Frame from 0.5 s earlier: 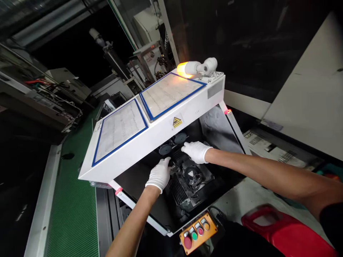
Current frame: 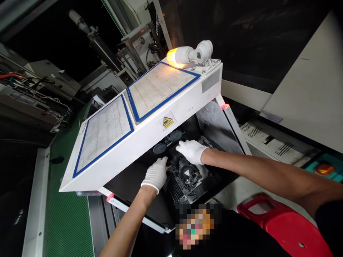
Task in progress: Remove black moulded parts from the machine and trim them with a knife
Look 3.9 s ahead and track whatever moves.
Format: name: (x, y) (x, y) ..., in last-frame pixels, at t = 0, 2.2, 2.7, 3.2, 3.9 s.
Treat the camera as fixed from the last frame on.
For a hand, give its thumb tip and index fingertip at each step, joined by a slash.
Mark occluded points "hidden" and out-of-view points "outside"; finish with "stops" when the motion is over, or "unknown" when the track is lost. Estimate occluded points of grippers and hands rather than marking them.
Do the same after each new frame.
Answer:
left hand: (166, 167)/(167, 159) outside unknown

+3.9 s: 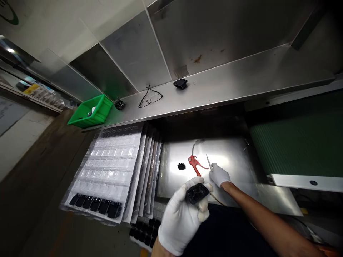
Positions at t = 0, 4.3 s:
black moulded plastic part: (197, 193) (169, 177)
slim metal trimming knife: (210, 164) (174, 188)
left hand: (186, 184)/(203, 181) (164, 168)/(173, 180)
right hand: (208, 170)/(212, 168) (165, 187)/(173, 202)

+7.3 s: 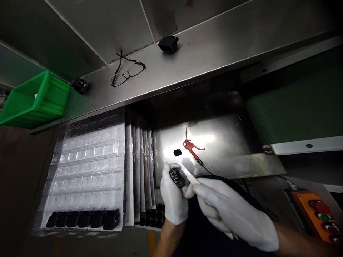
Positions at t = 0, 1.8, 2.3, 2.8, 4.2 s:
black moulded plastic part: (177, 177) (181, 177) (182, 178) (183, 176) (187, 174)
slim metal trimming knife: (191, 178) (214, 159) (214, 163) (214, 162) (207, 181)
left hand: (168, 163)/(178, 176) (174, 167)/(183, 173) (175, 168)/(186, 176) (183, 172)/(190, 175) (195, 178)/(188, 157)
right hand: (193, 186)/(189, 201) (211, 163)/(214, 174) (210, 167)/(208, 173) (210, 166)/(207, 170) (202, 177)/(196, 175)

